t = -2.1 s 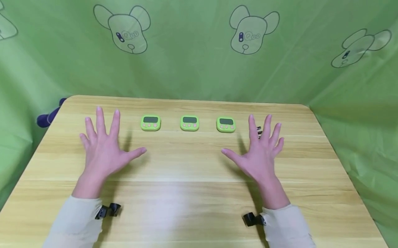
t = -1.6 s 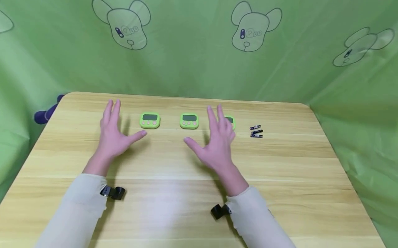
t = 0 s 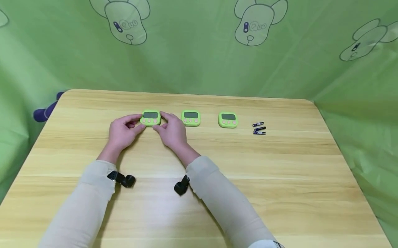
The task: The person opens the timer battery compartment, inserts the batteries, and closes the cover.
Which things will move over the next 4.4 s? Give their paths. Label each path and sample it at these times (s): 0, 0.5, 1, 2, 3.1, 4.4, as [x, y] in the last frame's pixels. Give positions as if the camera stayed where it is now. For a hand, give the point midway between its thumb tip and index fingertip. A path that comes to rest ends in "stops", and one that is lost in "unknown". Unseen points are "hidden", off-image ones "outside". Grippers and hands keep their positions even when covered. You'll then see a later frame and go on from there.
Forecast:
green digital timer: [150, 118] [152, 122] [158, 130] [183, 142] [183, 147] [181, 146]
left hand: [154, 121] [156, 125] [161, 132] [186, 142] stops
right hand: [167, 118] [169, 124] [177, 131] [200, 146] [199, 143] [198, 142]

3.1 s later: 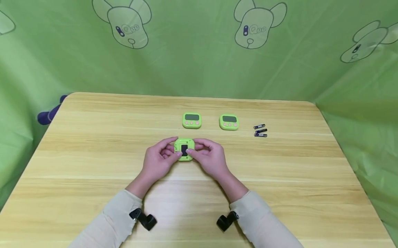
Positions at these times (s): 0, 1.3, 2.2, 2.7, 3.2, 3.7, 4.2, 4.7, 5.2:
green battery cover: [192, 149] [192, 145] [203, 148] stops
right hand: [200, 146] [199, 144] [214, 146] [218, 146] [251, 144] [269, 137] [269, 134] [270, 136] [263, 139]

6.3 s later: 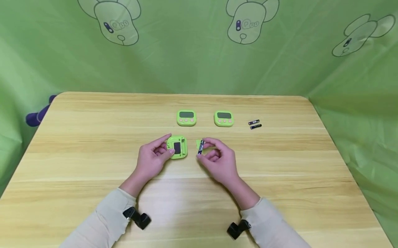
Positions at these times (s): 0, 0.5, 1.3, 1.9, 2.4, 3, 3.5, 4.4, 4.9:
green battery cover: [199, 146] [199, 146] [199, 146] [199, 146] [199, 146] [199, 145] [200, 145] [186, 147] [184, 148]
black AAA battery: [201, 147] [187, 151] [184, 148] [186, 149] [183, 148] [184, 148] [184, 149] [183, 149] hidden
right hand: [210, 149] [196, 152] [194, 148] [194, 147] [202, 146] [208, 143] [208, 145] [197, 147] [196, 147]

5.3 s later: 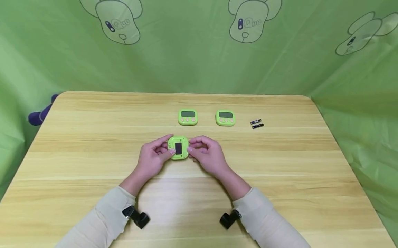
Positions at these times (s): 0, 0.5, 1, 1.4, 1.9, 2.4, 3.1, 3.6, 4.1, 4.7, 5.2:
green digital timer: [178, 148] [177, 150] [175, 144] [173, 138] [170, 136] [159, 127] [156, 117] stops
left hand: [184, 143] [184, 145] [181, 139] [176, 138] [171, 138] [162, 129] [158, 118] [156, 122] [176, 134] [190, 122] [191, 121]
right hand: [198, 146] [196, 151] [190, 144] [191, 142] [189, 136] [177, 130] [172, 122] [173, 124] [191, 134] [206, 121] [205, 120]

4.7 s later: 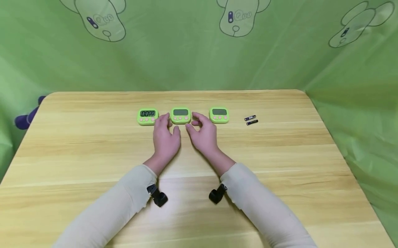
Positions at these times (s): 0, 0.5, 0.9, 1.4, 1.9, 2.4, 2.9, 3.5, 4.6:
green digital timer: [180, 116] [181, 117] [184, 121] [184, 135] [182, 137] [183, 140] [183, 143] [182, 140] [181, 140]
green battery cover: hidden hidden hidden hidden [189, 135] [190, 140] [190, 141] [191, 138] [202, 142]
left hand: [183, 120] [184, 119] [186, 124] [185, 134] [187, 135] [186, 138] [189, 139] [188, 136] [187, 136]
right hand: [199, 119] [198, 118] [200, 121] [200, 138] [198, 143] [200, 137] [198, 140] [199, 136] [220, 135]

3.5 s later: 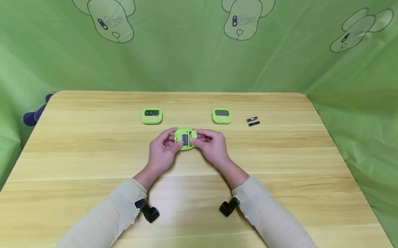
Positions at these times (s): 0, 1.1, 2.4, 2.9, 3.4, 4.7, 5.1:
green battery cover: [194, 137] [204, 140] stops
black AAA battery: [254, 123] [254, 123] [254, 123] [253, 129] [232, 135] [190, 142] [190, 142]
right hand: [202, 136] [222, 135] [262, 123] [260, 129] [240, 136] [200, 144] [200, 144]

